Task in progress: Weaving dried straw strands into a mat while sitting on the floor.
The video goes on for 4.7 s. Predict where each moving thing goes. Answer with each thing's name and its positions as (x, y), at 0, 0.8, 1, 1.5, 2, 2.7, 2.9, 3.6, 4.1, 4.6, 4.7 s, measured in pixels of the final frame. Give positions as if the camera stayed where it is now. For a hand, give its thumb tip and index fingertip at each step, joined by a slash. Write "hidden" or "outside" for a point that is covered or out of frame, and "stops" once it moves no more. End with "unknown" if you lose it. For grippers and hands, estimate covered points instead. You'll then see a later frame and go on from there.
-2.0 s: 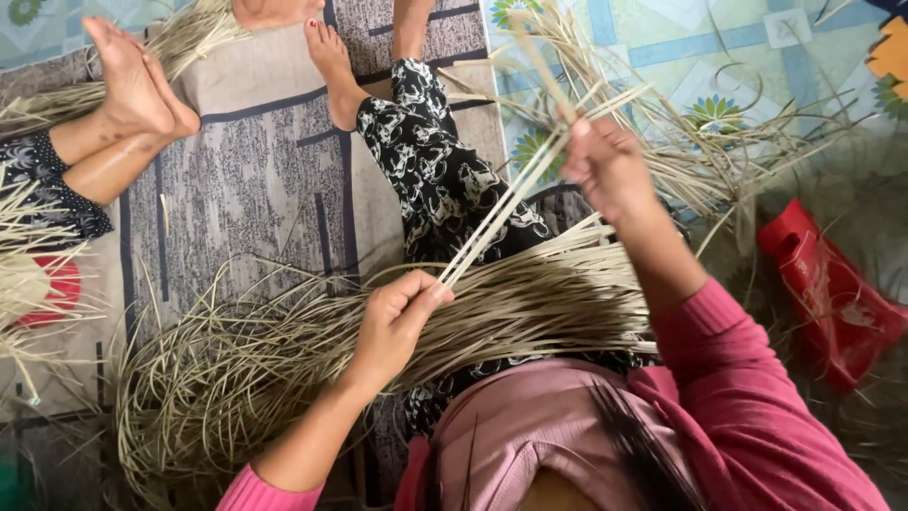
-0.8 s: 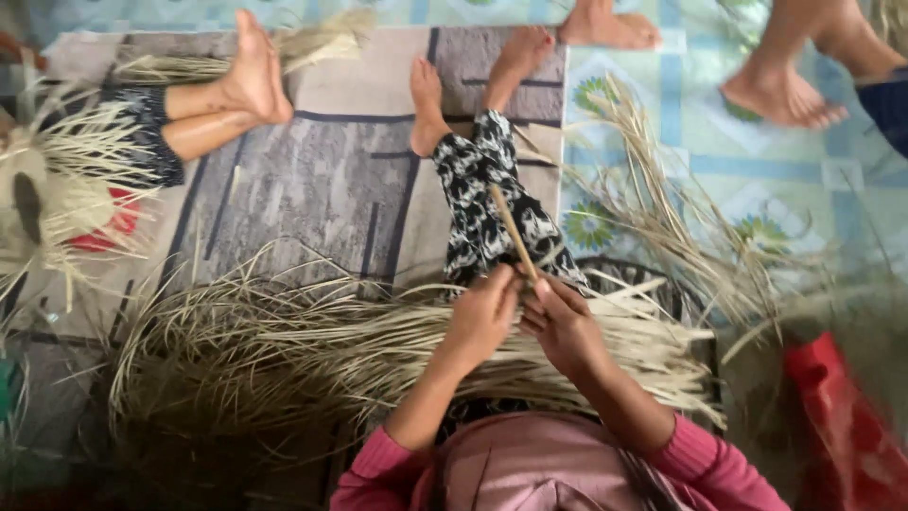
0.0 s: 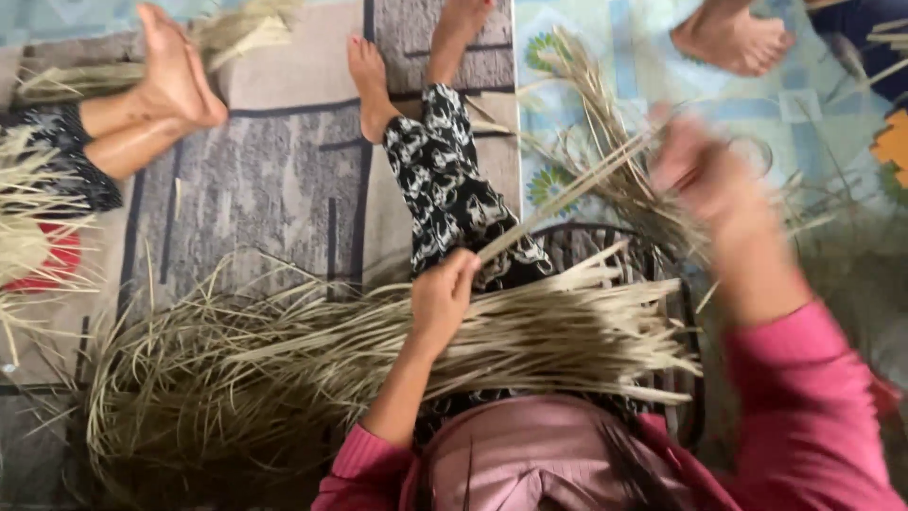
flat bamboo scraper: (489, 204) (540, 213) (524, 215) (491, 222) (505, 188) (692, 113) (792, 112) (539, 194) (521, 203) stops
small bunch of straw strands: (546, 210) (517, 225) (510, 232) (506, 243) (534, 222) (593, 235) (621, 226) (539, 233) (536, 229) (548, 233) (555, 220)
left hand: (477, 261)/(479, 265) (500, 244)/(497, 243) (496, 245)/(495, 246) (499, 261)/(499, 258) (518, 265)/(515, 264) (506, 297)/(511, 300) (499, 281)/(499, 289) (534, 240)/(530, 250) (525, 236)/(526, 244) (527, 242)/(524, 255) (531, 246)/(527, 256)
right hand: (681, 120)/(665, 116) (562, 253)/(528, 246) (543, 262)/(519, 243) (520, 267)/(507, 250) (535, 233)/(531, 217) (706, 163)/(712, 150) (798, 142)/(790, 144) (563, 236)/(552, 239) (548, 256)/(532, 226) (545, 251)/(531, 235) (544, 240)/(535, 229)

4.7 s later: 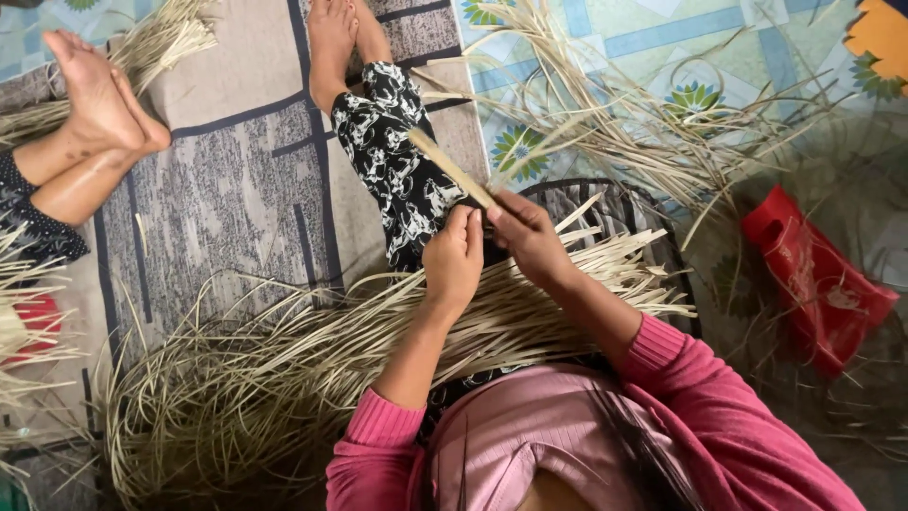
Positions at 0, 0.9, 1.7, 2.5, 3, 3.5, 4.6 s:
flat bamboo scraper: (454, 170) (668, 33) (532, 186) (454, 158) (473, 136) (738, 28) (475, 202)
small bunch of straw strands: (499, 182) (542, 181) (429, 130) (493, 199) (494, 204) (553, 141) (429, 141)
left hand: (478, 215)/(477, 226) (434, 272)/(438, 277) (413, 162)/(425, 167) (479, 219)/(488, 224) (475, 218)/(477, 231) (394, 217)/(399, 222) (415, 153)/(431, 169)
right hand: (490, 206)/(479, 195) (684, 78)/(680, 78) (569, 217)/(564, 220) (484, 190)/(486, 219) (513, 169)/(515, 204) (752, 25)/(720, 19) (499, 224)/(491, 237)

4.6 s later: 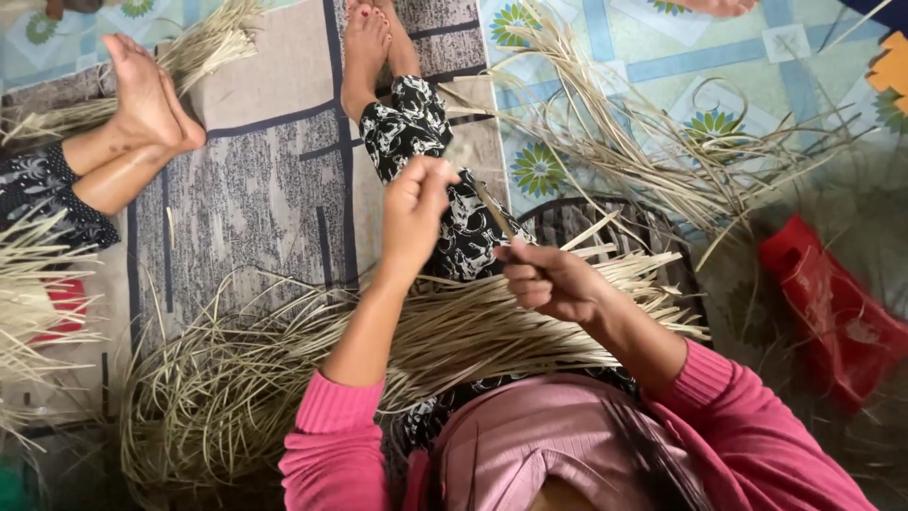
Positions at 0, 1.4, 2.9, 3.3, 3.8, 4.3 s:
flat bamboo scraper: (495, 216) (465, 170) (434, 182) (543, 119) (410, 213) (438, 206)
small bunch of straw strands: (454, 156) (479, 230) (461, 230) (454, 248) (459, 244) (477, 239)
left hand: (441, 166)/(455, 182) (458, 246)/(459, 264) (450, 244)/(454, 258) (336, 328)/(348, 312) (413, 278)/(407, 255) (461, 268)/(469, 269)
right hand: (517, 237)/(510, 250) (501, 181)/(523, 241) (469, 211)/(486, 245) (574, 152)/(583, 188) (441, 259)/(450, 274) (464, 250)/(463, 266)

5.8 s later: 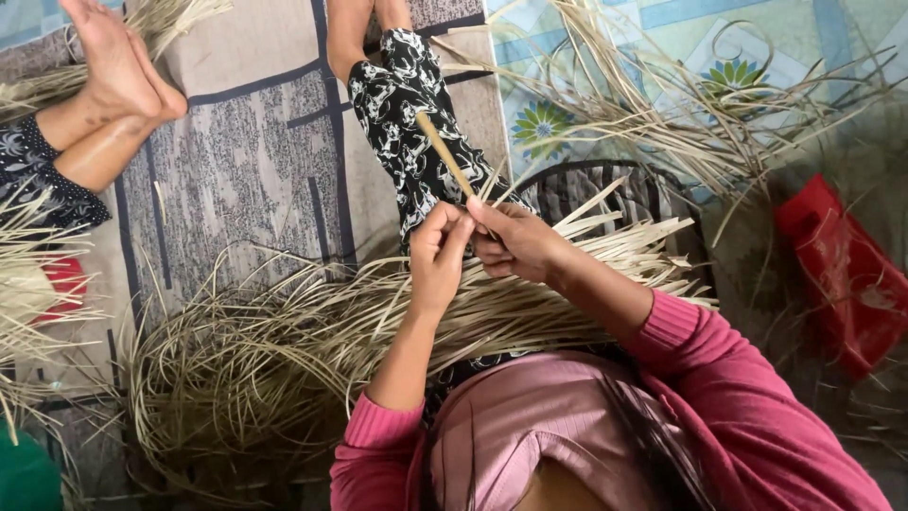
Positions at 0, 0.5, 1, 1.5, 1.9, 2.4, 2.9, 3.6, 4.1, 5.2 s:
flat bamboo scraper: (448, 160) (571, 70) (465, 168) (541, 97) (615, 29) (460, 170) (455, 170) (446, 183) (440, 193) (452, 154)
small bunch of straw strands: (480, 203) (497, 184) (474, 192) (481, 196) (442, 163) (489, 210) (477, 225) (468, 184) (471, 210) (487, 204)
left hand: (470, 218)/(477, 230) (413, 231)/(415, 239) (460, 200)/(467, 212) (442, 219)/(447, 231) (419, 195)/(422, 205) (483, 214)/(478, 216) (449, 235)/(450, 233) (451, 205)/(453, 215) (447, 228)/(454, 236) (442, 219)/(438, 202)
right hand: (473, 197)/(485, 230) (592, 108)/(569, 88) (502, 193)/(506, 221) (525, 161)/(527, 156) (624, 52)/(602, 101) (485, 187)/(488, 229) (494, 188)/(516, 228) (571, 140)/(560, 191) (460, 227)/(463, 259) (471, 204)/(489, 239)

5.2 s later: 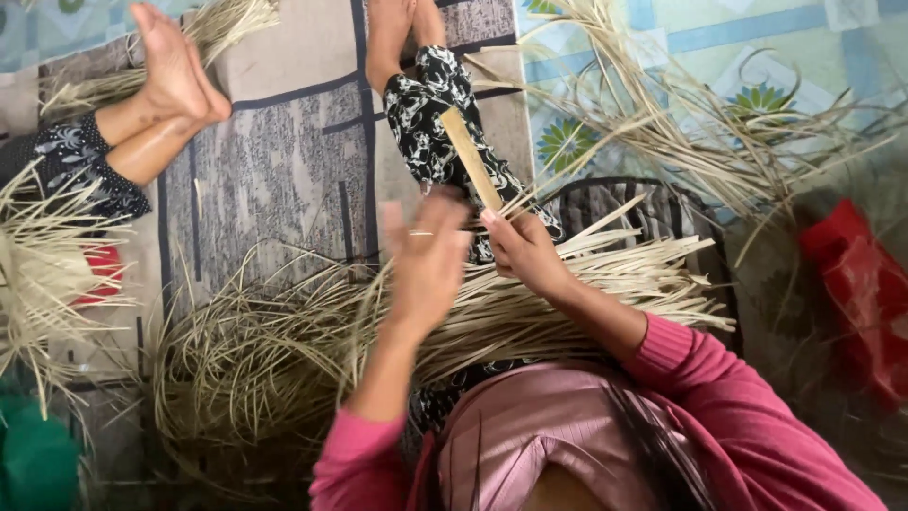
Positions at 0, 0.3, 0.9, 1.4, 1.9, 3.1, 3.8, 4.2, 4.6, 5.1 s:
flat bamboo scraper: (472, 163) (477, 188) (467, 214) (467, 206) (481, 197) (586, 153) (508, 154) (494, 183) (664, 65) (572, 116)
small bunch of straw strands: (504, 213) (529, 226) (529, 239) (523, 237) (507, 254) (433, 166) (529, 219) (520, 236) (561, 182) (377, 283)
left hand: (459, 225)/(457, 209) (502, 267)/(503, 259) (504, 279)/(512, 272) (497, 271)/(504, 283) (502, 266)/(503, 279) (421, 189)/(433, 190) (516, 232)/(523, 236) (511, 243)/(510, 255) (454, 228)/(456, 241) (405, 188)/(414, 195)
right hand: (488, 213)/(504, 247) (498, 233)/(507, 262) (498, 260)/(501, 265) (500, 249)/(517, 276) (521, 226)/(525, 268) (610, 192)/(609, 193) (521, 211)/(522, 234) (539, 203)/(551, 245) (709, 104)/(701, 159) (570, 208)/(587, 215)

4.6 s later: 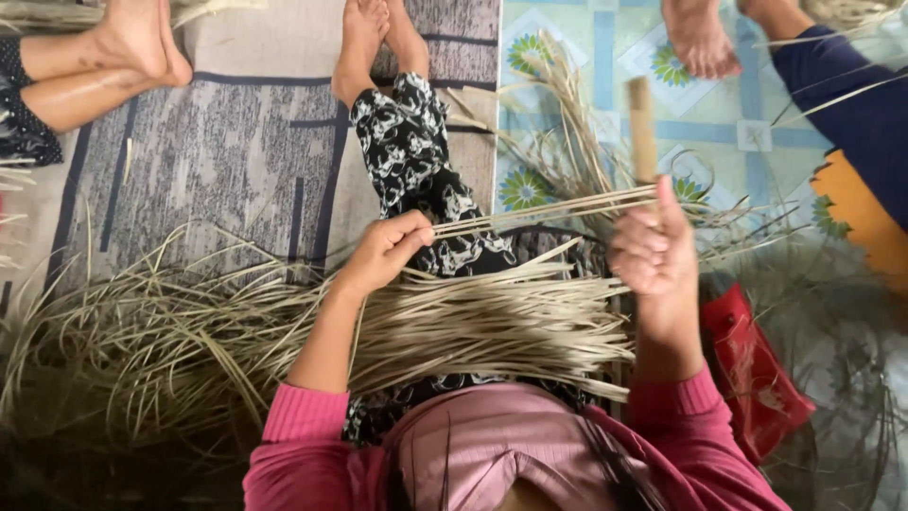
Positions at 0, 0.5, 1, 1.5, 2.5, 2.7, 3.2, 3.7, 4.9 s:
flat bamboo scraper: (643, 136) (561, 158) (483, 178) (529, 168) (502, 200) (521, 191) (501, 193) (677, 158) (494, 216)
small bunch of straw strands: (539, 213) (342, 268) (493, 226) (506, 226) (487, 217) (526, 243) (518, 250) (545, 224) (505, 268)
left hand: (431, 233)/(430, 246) (394, 182)/(401, 191) (490, 226)/(484, 226) (460, 225)/(462, 225) (476, 201)/(487, 211) (519, 251)/(525, 263) (510, 262)/(509, 276) (406, 234)/(403, 242) (485, 260)/(488, 256)
right hand: (671, 178)/(658, 221) (539, 241)/(552, 251) (495, 203)/(485, 245) (557, 197)/(565, 238) (523, 243)/(517, 259) (530, 243)/(511, 261) (531, 234)/(537, 278) (714, 194)/(706, 239) (524, 242)/(530, 277)

